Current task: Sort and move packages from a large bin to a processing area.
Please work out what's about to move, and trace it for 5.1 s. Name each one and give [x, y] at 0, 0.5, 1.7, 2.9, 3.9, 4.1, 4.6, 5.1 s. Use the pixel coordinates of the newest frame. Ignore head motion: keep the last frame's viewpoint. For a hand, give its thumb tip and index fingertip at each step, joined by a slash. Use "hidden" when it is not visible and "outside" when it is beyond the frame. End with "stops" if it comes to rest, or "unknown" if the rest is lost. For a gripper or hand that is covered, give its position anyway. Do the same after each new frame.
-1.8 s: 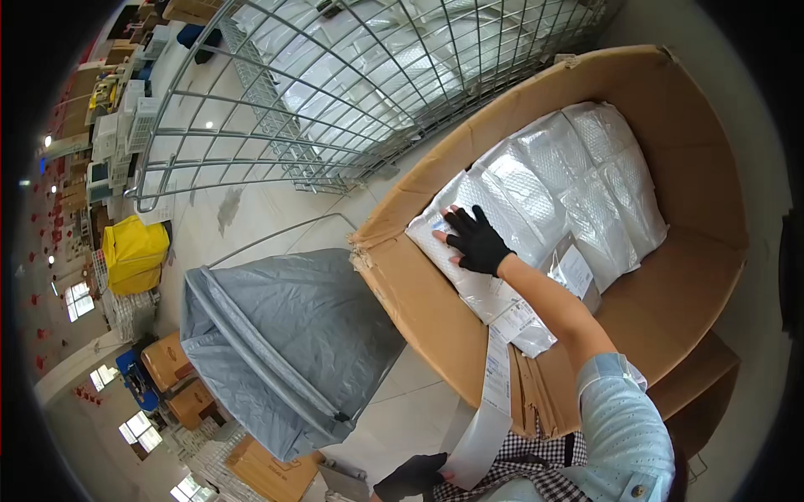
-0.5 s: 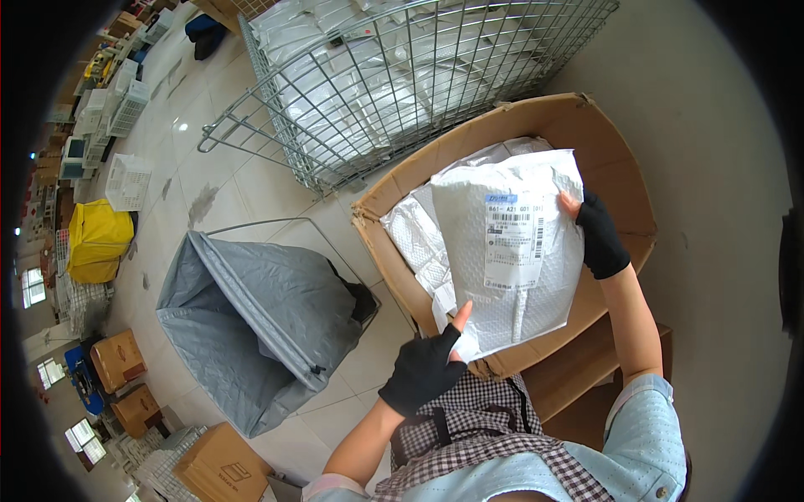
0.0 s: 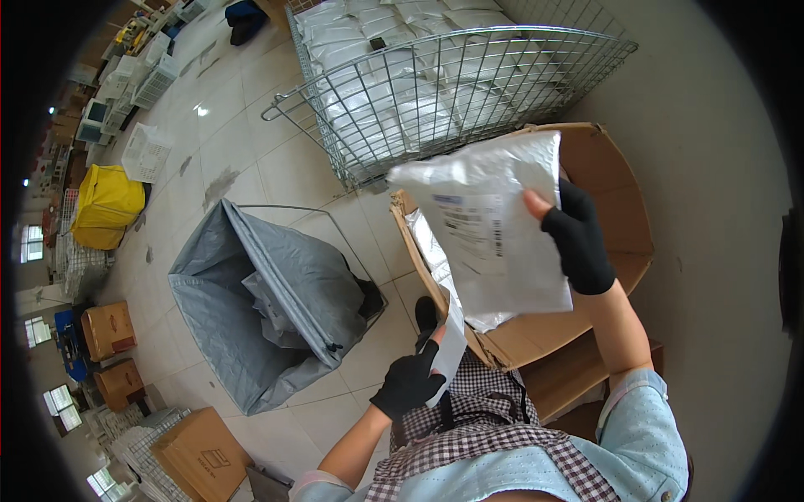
white bubble mailer: [490, 232] [244, 317] hidden hidden hidden hidden hidden hidden
white bubble mailer: [482, 207] [482, 207] [482, 207] [482, 207] [540, 251] [524, 281] [453, 269] [270, 305]
white label backing strip: [448, 345] [456, 334] [455, 355] [445, 347] hidden hidden [434, 377] [448, 346]
white shipping label: hidden hidden [503, 223] [467, 199] [533, 240] [523, 261] [433, 258] hidden
left hand: [437, 374]/[442, 327] [430, 368]/[409, 323] [426, 390]/[431, 377] [421, 396]/[421, 380] [478, 330]/[502, 282] [477, 338]/[506, 293] [432, 380]/[420, 342] [431, 375]/[403, 338]
right hand: [534, 194]/[519, 189] [473, 296]/[490, 342] [517, 226]/[518, 228] [464, 214]/[464, 196] [590, 235]/[584, 239] [584, 249]/[575, 253] [507, 240]/[496, 240] [459, 331]/[443, 333]

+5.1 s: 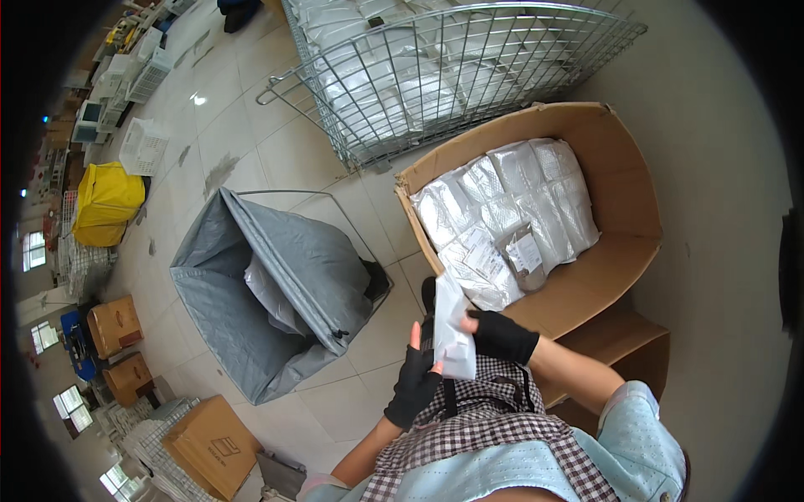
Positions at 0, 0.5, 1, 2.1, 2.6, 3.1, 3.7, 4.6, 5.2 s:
white bubble mailer: [442, 211] [442, 211] [442, 211] [438, 216] [456, 198] [525, 234] [428, 234] hidden hidden
white label backing strip: [454, 333] [472, 317] [454, 349] [437, 345] [442, 343] [477, 360] [428, 372] [459, 304] [513, 326]
white shipping label: [450, 301] [469, 293] [489, 288] [439, 212] [455, 199] [522, 220] [388, 230] hidden hidden
white shipping label: hidden hidden hidden [450, 309] [449, 298] hidden hidden [457, 270] [519, 306]
left hand: [437, 362]/[408, 324] [472, 342]/[470, 330] [430, 393]/[430, 373] [417, 393]/[412, 385] [427, 383]/[420, 362] [477, 342]/[488, 277] [413, 391]/[436, 352] [449, 327]/[449, 323] [497, 341]/[499, 329]
right hand: [465, 317]/[449, 318] [490, 334]/[483, 309] [499, 265]/[499, 265] [457, 206]/[460, 197] [479, 202]/[477, 194] [575, 193]/[561, 178] [443, 197]/[438, 175] [481, 343]/[480, 314] [529, 292]/[523, 294]

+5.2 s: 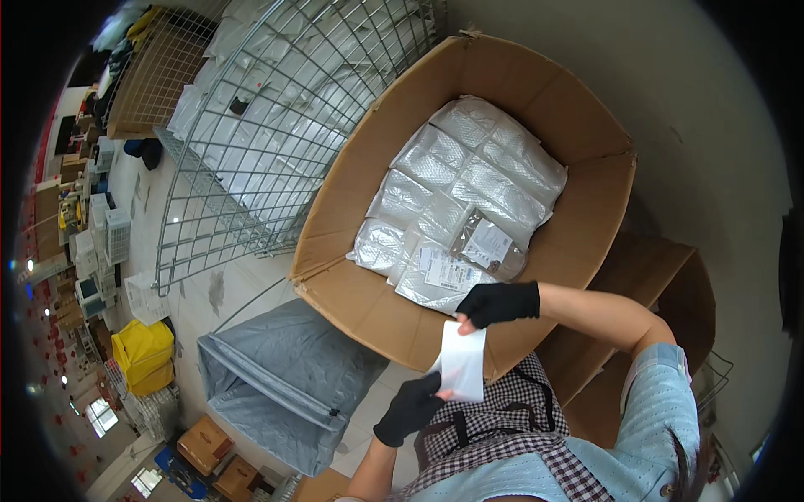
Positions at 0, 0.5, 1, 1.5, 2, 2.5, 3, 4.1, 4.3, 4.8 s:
white bubble mailer: [498, 201] [498, 201] [498, 201] [495, 196] [446, 234] [312, 400] [189, 447] hidden hidden hidden
white label backing strip: [461, 370] [467, 395] [467, 394] [461, 395] [457, 394] [402, 469] [391, 443] [388, 398] [386, 408] [399, 425]
folded stack of shipping labels: [446, 275] [446, 275] [446, 275] [446, 275] [446, 275] hidden hidden [451, 277] [457, 300] [440, 370]
white shipping label: [462, 345] [497, 194] [497, 199] [501, 201] [499, 224] [383, 363] [196, 422] hidden hidden hidden
left hand: [445, 393]/[448, 378] [454, 404]/[451, 394] [453, 401]/[447, 392] [447, 406]/[446, 391] [449, 401]/[442, 348] [407, 442]/[382, 408] [403, 465]/[409, 459] [383, 394]/[379, 393] [383, 388]/[386, 391] [414, 398]/[428, 394]
right hand: [466, 328]/[468, 325] [507, 217]/[502, 211] [513, 235]/[504, 214] [521, 210]/[528, 201] [533, 237]/[529, 233] [419, 376]/[427, 351] [234, 445]/[253, 427] [475, 274]/[479, 268] [471, 283]/[470, 277] [433, 346]/[434, 340]

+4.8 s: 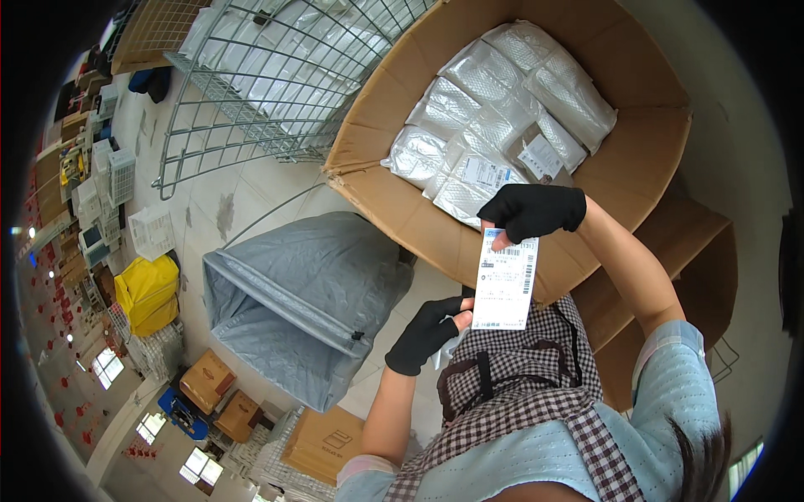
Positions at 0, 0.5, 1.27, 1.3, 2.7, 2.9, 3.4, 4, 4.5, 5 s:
white label backing strip: [450, 345] [435, 356] [217, 416] [211, 419] [299, 349] [259, 348] [307, 348] [337, 356] [285, 325] [271, 313]
folded stack of shipping labels: [505, 279] [513, 314] [435, 338] [433, 338] [416, 372] [407, 408] [384, 414] [385, 409] [382, 374] [358, 416]
left hand: [472, 312]/[483, 309] [364, 310]/[383, 334] outside/[128, 497] outside [251, 341]/[272, 343] [200, 341]/[225, 329] [337, 349]/[329, 307] [330, 356]/[362, 306] [250, 333]/[260, 285] [284, 301]/[308, 282]
right hand: [499, 250]/[497, 245] [522, 297]/[517, 283] [420, 341]/[415, 330] [413, 342]/[408, 331] [418, 339]/[421, 324] [390, 396]/[390, 383] [394, 385]/[395, 362] [372, 388]/[372, 364] [374, 354]/[378, 340] [330, 401]/[289, 374]

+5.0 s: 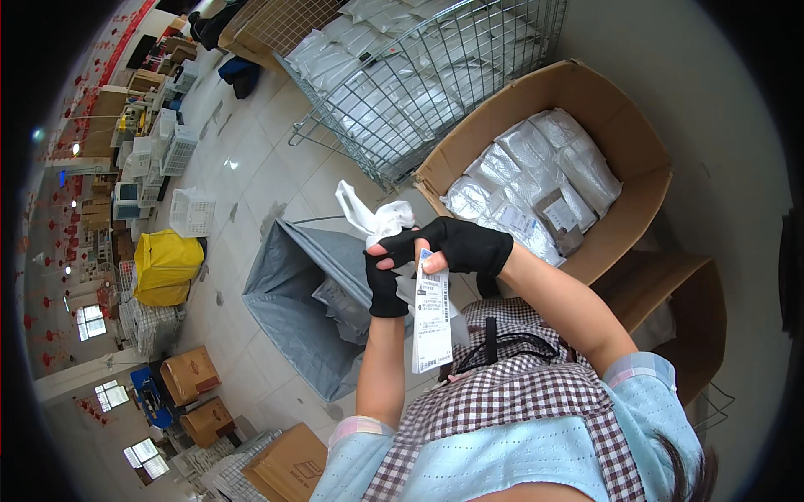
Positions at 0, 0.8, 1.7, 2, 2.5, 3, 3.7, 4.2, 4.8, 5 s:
white label backing strip: [383, 221] [377, 225] [417, 235] [392, 266] [479, 342] [480, 322] [513, 330] [524, 334] [484, 310] [511, 312]
folded stack of shipping labels: [431, 311] [440, 295] [431, 297] [488, 271] [574, 274] [561, 290] [583, 292] [602, 284] [593, 269] [576, 267]
left hand: [379, 234]/[400, 227] [366, 239]/[382, 220] [414, 248]/[413, 228] [360, 259]/[367, 246] [496, 378]/[507, 350] [511, 362]/[513, 337] [510, 365]/[515, 347] [510, 353]/[510, 353] [498, 314]/[501, 310] [491, 338]/[486, 318]
right hand: [427, 270]/[392, 254] [452, 241]/[449, 251] [447, 254]/[448, 256] [512, 226]/[515, 227] [610, 246]/[605, 247] [597, 265]/[590, 266] [619, 275]/[614, 279] [639, 277]/[630, 279] [633, 261]/[625, 260] [613, 248]/[607, 250]

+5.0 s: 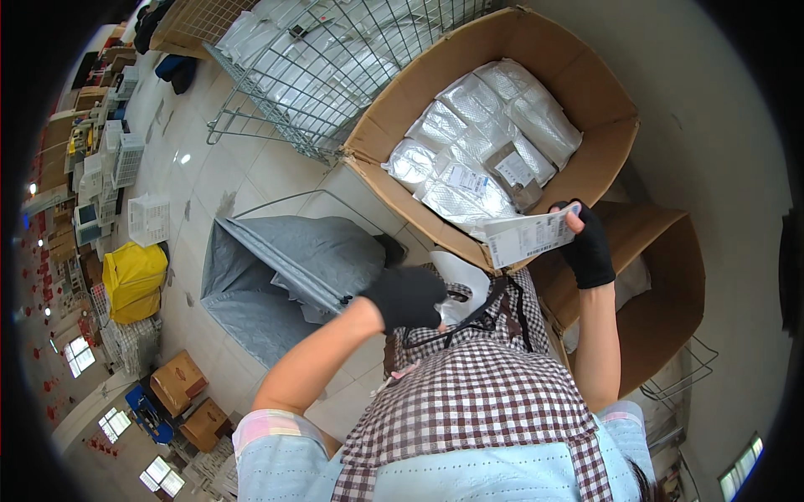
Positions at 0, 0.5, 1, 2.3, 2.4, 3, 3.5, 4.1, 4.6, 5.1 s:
white label backing strip: [462, 286] [490, 312] stops
folded stack of shipping labels: [530, 236] [446, 266] [411, 267] [416, 255] [416, 255] [413, 255] [408, 239] [407, 280] [389, 315] [398, 326]
shipping label with blue border: [464, 179] [464, 179] [476, 178] [450, 203] [451, 203] [449, 206] [427, 194] [464, 215] [466, 207] [470, 210]
left hand: [439, 319]/[433, 297] [446, 262]/[471, 249] [411, 267]/[399, 250] [413, 249]/[412, 250] [412, 250]/[411, 249] [414, 251]/[410, 249] [415, 239]/[413, 236] [406, 273]/[405, 276] [390, 312]/[386, 318] [395, 321]/[393, 326]
right hand: [574, 214]/[568, 216] [463, 210]/[459, 210] [490, 185]/[495, 182] [454, 192]/[425, 180] [456, 193]/[425, 181] [452, 189]/[425, 175] [435, 236]/[432, 221] [478, 189]/[482, 198] [481, 230]/[475, 219] [504, 242]/[489, 234]

